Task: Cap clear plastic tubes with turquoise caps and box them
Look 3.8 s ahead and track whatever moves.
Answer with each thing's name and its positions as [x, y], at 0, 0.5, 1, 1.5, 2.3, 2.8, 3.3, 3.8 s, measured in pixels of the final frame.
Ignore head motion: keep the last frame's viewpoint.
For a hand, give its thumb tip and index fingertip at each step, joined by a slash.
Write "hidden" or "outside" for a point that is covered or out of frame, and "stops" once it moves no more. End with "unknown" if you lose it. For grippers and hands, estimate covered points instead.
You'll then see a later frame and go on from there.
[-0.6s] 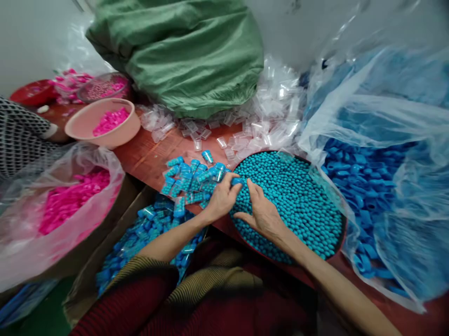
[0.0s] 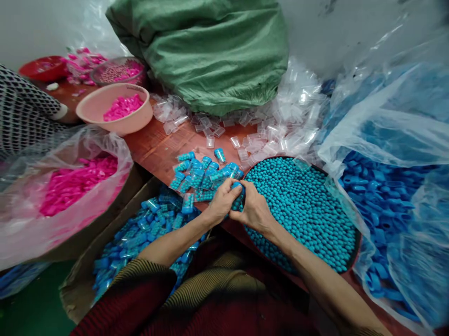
bead-filled clear tube with blue cap: [237, 192] [217, 215] hidden hidden hidden hidden hidden hidden
bunch of capped bead-filled tubes: [205, 177] [205, 177] [212, 182] [191, 217] [159, 237] stops
left hand: [242, 186]/[241, 187] [183, 185]/[181, 179] unknown
right hand: [228, 205]/[233, 180] [212, 232]/[216, 208] [211, 202]/[221, 184] [184, 229]/[187, 204] [207, 188]/[210, 179] [177, 224]/[173, 220] [206, 237]/[198, 231] [283, 234]/[293, 209]

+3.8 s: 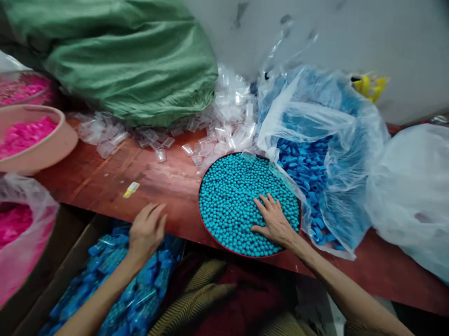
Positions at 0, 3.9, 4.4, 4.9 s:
green woven sack: [126, 58] hidden hidden [132, 39]
bunch of empty clear tubes: [224, 121] [226, 133] [215, 133] [210, 135]
right hand: [251, 224]/[253, 199] [215, 111]/[216, 107] [212, 120]/[212, 117] [219, 137]/[217, 129]

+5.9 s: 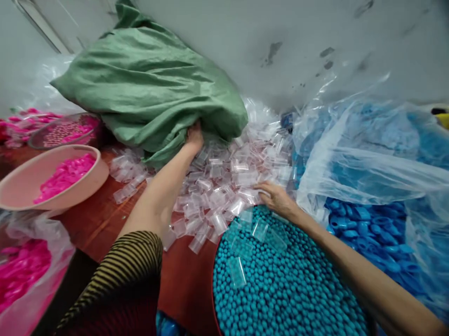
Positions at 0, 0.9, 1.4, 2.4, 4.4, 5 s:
bunch of empty clear tubes: [228, 182] [228, 176] [218, 176] stops
handful of blue caps: hidden hidden [371, 237] [340, 214] [323, 213] [313, 234]
right hand: [259, 191]/[249, 188] [247, 197]/[241, 195] [417, 274]/[408, 257] [340, 218]/[335, 208] [334, 199]/[328, 194] [308, 230]/[300, 219]

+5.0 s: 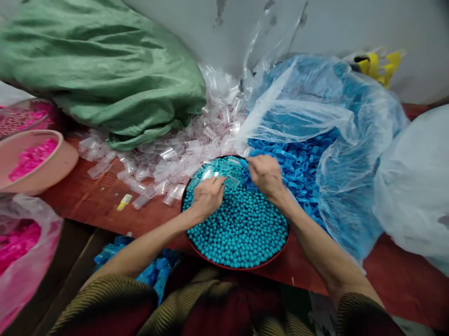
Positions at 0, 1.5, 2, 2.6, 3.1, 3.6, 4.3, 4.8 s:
blue plastic cap: hidden hidden hidden hidden [249, 200] [250, 200] [242, 198] [238, 203]
left hand: [223, 185]/[225, 180] [245, 198]/[244, 195] [241, 202]/[241, 198] [238, 205]/[239, 200] [236, 205]/[239, 202] [235, 206]/[237, 203] [235, 201]/[237, 189] [237, 209]/[240, 192]
right hand: [248, 164]/[245, 161] [256, 183]/[254, 176] [255, 204]/[256, 193] [261, 207]/[249, 201] [254, 203]/[247, 198] [256, 199]/[252, 199] [242, 198]/[239, 199] [239, 201]/[242, 207]

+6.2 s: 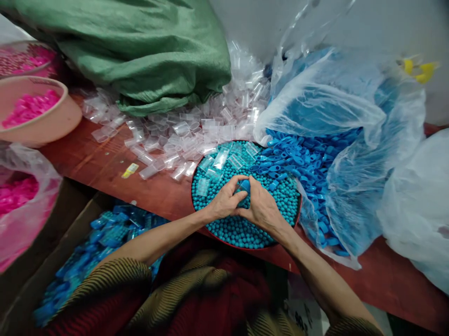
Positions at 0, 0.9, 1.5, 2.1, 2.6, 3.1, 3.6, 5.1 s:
clear plastic tube: hidden hidden hidden [252, 187] [250, 187] [251, 188] [239, 190] [246, 186]
left hand: [246, 194]/[250, 180] [179, 186]/[183, 180] [223, 178]/[228, 176] [256, 192]/[255, 194] [261, 192]/[254, 190] [254, 195]/[258, 194] [242, 197]/[242, 196] [255, 186]/[254, 178]
right hand: [230, 208]/[245, 176] [259, 195]/[253, 193] [269, 187]/[272, 186] [260, 187]/[260, 188] [258, 187]/[258, 185] [266, 187]/[263, 183] [271, 188]/[267, 183] [259, 188]/[252, 184]

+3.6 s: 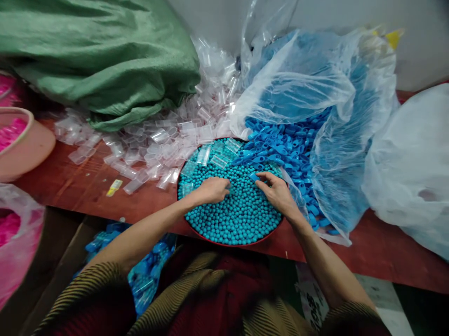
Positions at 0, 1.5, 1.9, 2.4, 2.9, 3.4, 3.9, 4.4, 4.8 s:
clear plastic tube: [228, 189] [232, 184] [232, 187] [229, 190] [234, 190] [235, 197] [154, 194] [136, 192] [136, 192]
blue plastic cap: [254, 177] [240, 181] [238, 183] [235, 187] [238, 184] [236, 188] [160, 193] [144, 186] [144, 186]
left hand: [230, 195]/[231, 194] [239, 182]/[240, 175] [238, 188]/[239, 174] [235, 190]/[236, 182] [238, 191]/[239, 174] [240, 191]/[241, 183] [157, 188]/[157, 177] [201, 192]/[210, 185] [219, 190]/[213, 183]
right hand: [257, 181]/[253, 177] [244, 184]/[237, 181] [241, 186]/[242, 191] [248, 187]/[246, 176] [224, 205]/[236, 175] [223, 204]/[235, 178] [238, 179]/[235, 172] [242, 174]/[241, 174] [240, 169]/[239, 171]

